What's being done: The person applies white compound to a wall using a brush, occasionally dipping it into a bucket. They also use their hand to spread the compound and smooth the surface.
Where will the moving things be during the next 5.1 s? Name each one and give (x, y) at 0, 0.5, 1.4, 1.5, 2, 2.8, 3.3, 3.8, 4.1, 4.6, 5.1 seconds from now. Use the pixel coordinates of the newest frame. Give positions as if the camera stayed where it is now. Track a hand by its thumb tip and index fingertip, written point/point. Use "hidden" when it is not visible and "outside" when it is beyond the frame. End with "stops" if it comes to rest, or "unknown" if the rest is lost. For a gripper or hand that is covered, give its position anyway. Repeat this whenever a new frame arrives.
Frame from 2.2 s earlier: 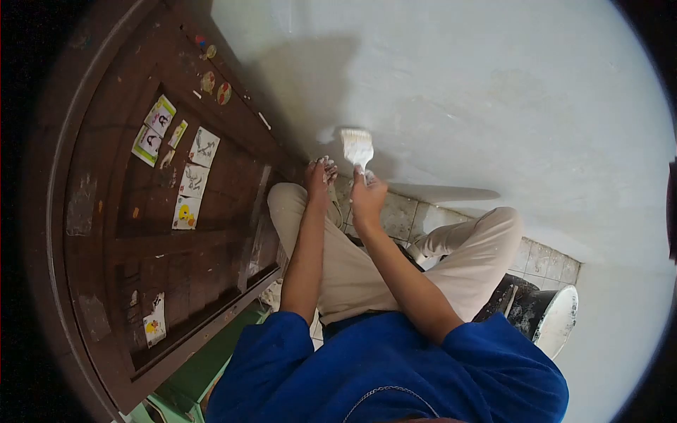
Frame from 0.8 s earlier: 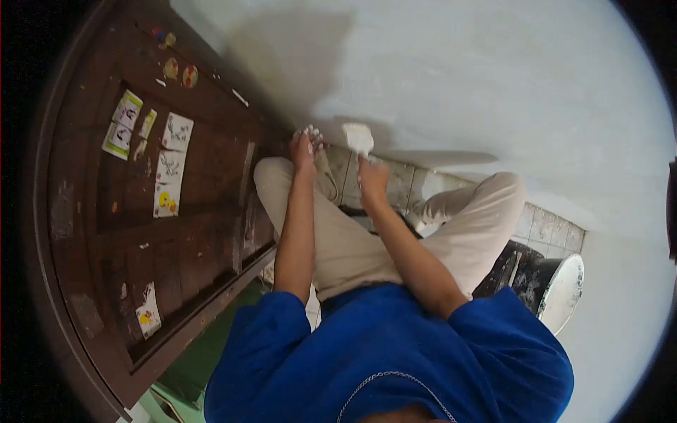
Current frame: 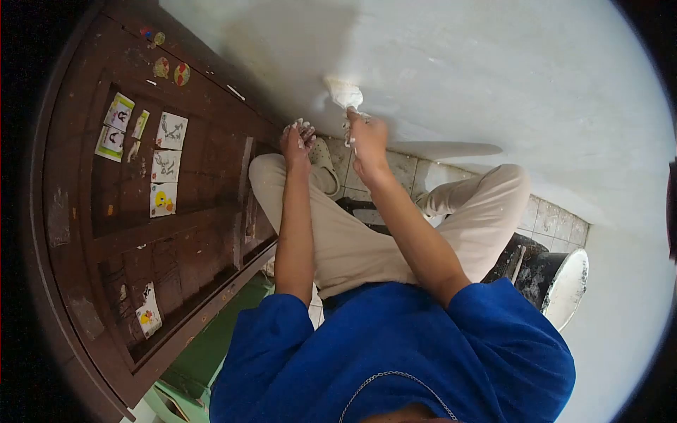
white paint-covered brush: (347, 96) (329, 83) (372, 111) (381, 106) (442, 97) (406, 115) (413, 100) (419, 102) (423, 57) (427, 41) (411, 55)
left hand: (294, 123)/(300, 120) (295, 123)/(299, 121) (308, 123)/(313, 121) (307, 123)/(312, 121) (319, 124)/(322, 122) (325, 119)/(328, 117) (332, 120)/(336, 119) (336, 119)/(340, 121) (340, 121)/(343, 122) (335, 122)/(339, 120) (334, 120)/(339, 119)
right hand: (349, 108)/(344, 120) (334, 94)/(332, 112) (374, 126)/(371, 140) (383, 119)/(378, 131) (443, 130)/(432, 133) (407, 141)/(406, 139) (415, 128)/(413, 129) (420, 129)/(415, 130) (424, 89)/(420, 95) (425, 82)/(422, 89) (412, 90)/(410, 89)

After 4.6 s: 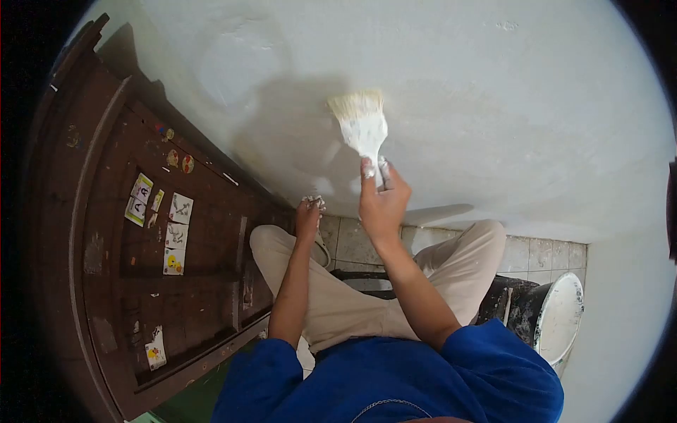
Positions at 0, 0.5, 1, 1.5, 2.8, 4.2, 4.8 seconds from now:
white paint-covered brush: (365, 132) (357, 144) (367, 221) (364, 200) (357, 201) (363, 203) (560, 262)
left hand: (316, 201)/(319, 199) (314, 200)/(318, 199) (314, 199)/(318, 197) (317, 198)/(320, 197) (318, 196)/(321, 196) (320, 201)/(322, 201) (376, 216)/(377, 211)
right hand: (366, 168)/(367, 172) (359, 175)/(361, 173) (368, 232)/(367, 244) (362, 215)/(358, 226) (357, 217)/(356, 230) (361, 213)/(365, 224) (554, 282)/(546, 282)

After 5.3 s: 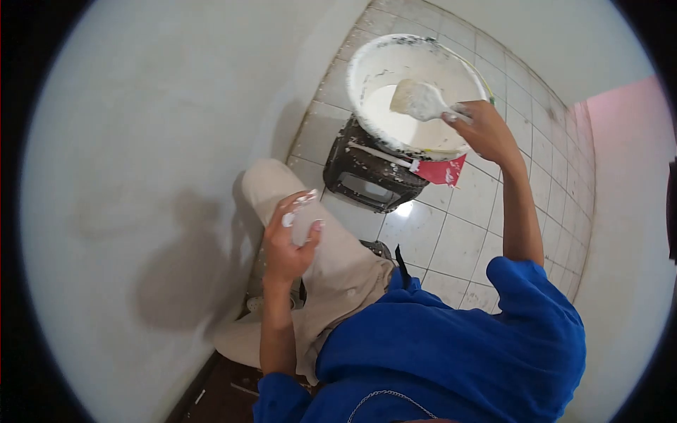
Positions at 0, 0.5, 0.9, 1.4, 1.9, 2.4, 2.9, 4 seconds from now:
white paint-covered brush: (425, 103) (414, 129) (419, 120) (460, 127) (428, 93) (150, 101) (155, 306) (203, 336)
left hand: (317, 222)/(310, 199) (412, 179)/(413, 151) (413, 174)/(409, 147) (410, 186)/(405, 151) (230, 261)/(220, 245) (191, 310)/(187, 299) (203, 316)/(201, 311) (225, 330)/(223, 322)
right hand: (446, 117)/(457, 124) (431, 124)/(431, 122) (437, 120)/(444, 113) (475, 150)/(478, 147) (456, 108)/(443, 111) (185, 110)/(179, 134) (180, 308)/(183, 311) (216, 339)/(225, 341)

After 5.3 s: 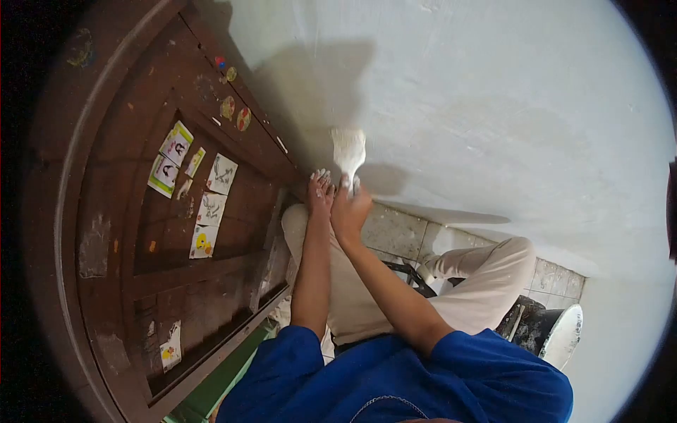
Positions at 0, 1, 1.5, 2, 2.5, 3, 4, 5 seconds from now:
white paint-covered brush: (349, 157) (347, 166) (345, 163) (345, 158) (338, 153) (342, 153) (355, 162) (427, 125)
right hand: (346, 179)/(343, 186) (345, 184)/(346, 182) (340, 179)/(339, 180) (340, 178)/(340, 177) (334, 177)/(338, 174) (337, 179)/(340, 175) (352, 184)/(354, 185) (414, 160)/(401, 174)

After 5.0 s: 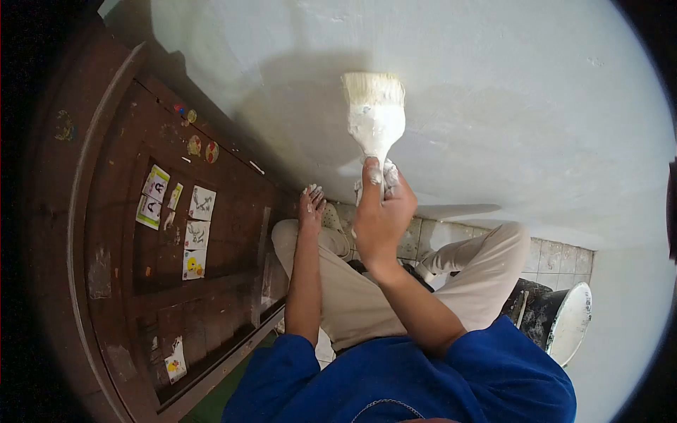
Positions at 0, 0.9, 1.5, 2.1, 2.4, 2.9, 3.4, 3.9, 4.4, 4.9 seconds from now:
white paint-covered brush: (377, 126) (366, 164) (367, 155) (373, 164) (371, 153) (386, 137) (364, 153) (335, 151) (329, 166) (344, 138)
left hand: (304, 189)/(311, 185) (306, 191)/(312, 186) (308, 190)/(314, 186) (336, 190)/(334, 185) (341, 189)/(340, 186) (341, 188)/(341, 185) (338, 189)/(337, 186) (341, 189)/(343, 186) (331, 193)/(333, 190) (331, 189)/(335, 185)
right hand: (368, 164)/(359, 179) (367, 195)/(365, 198) (373, 182)/(369, 193) (374, 191)/(372, 201) (372, 181)/(370, 188) (382, 169)/(382, 170) (363, 178)/(361, 181) (334, 175)/(338, 174) (326, 188)/(328, 186) (343, 173)/(333, 178)

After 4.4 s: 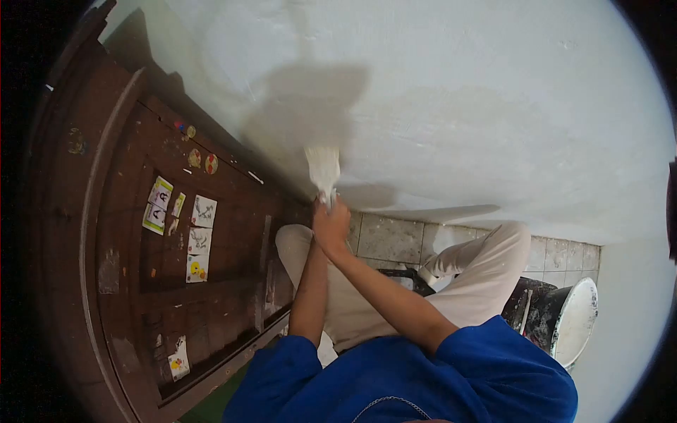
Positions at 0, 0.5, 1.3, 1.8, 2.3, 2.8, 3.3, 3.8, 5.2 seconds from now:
white paint-covered brush: (325, 173) (333, 145) (376, 212) (358, 192) (361, 189) (374, 208) (389, 201) (359, 198) (586, 340)
left hand: (331, 200)/(332, 197) (330, 196)/(334, 192) (327, 193)/(328, 189) (324, 193)/(325, 189) (323, 195)/(325, 191) (331, 194)/(333, 191) (337, 196)/(339, 190) (331, 195)/(331, 191) (558, 312)/(568, 303)
right hand: (323, 195)/(325, 193) (332, 179)/(324, 185) (383, 223)/(381, 237) (357, 201)/(354, 212) (361, 200)/(359, 213) (375, 220)/(373, 233) (386, 208)/(381, 219) (360, 208)/(358, 219) (581, 353)/(575, 357)

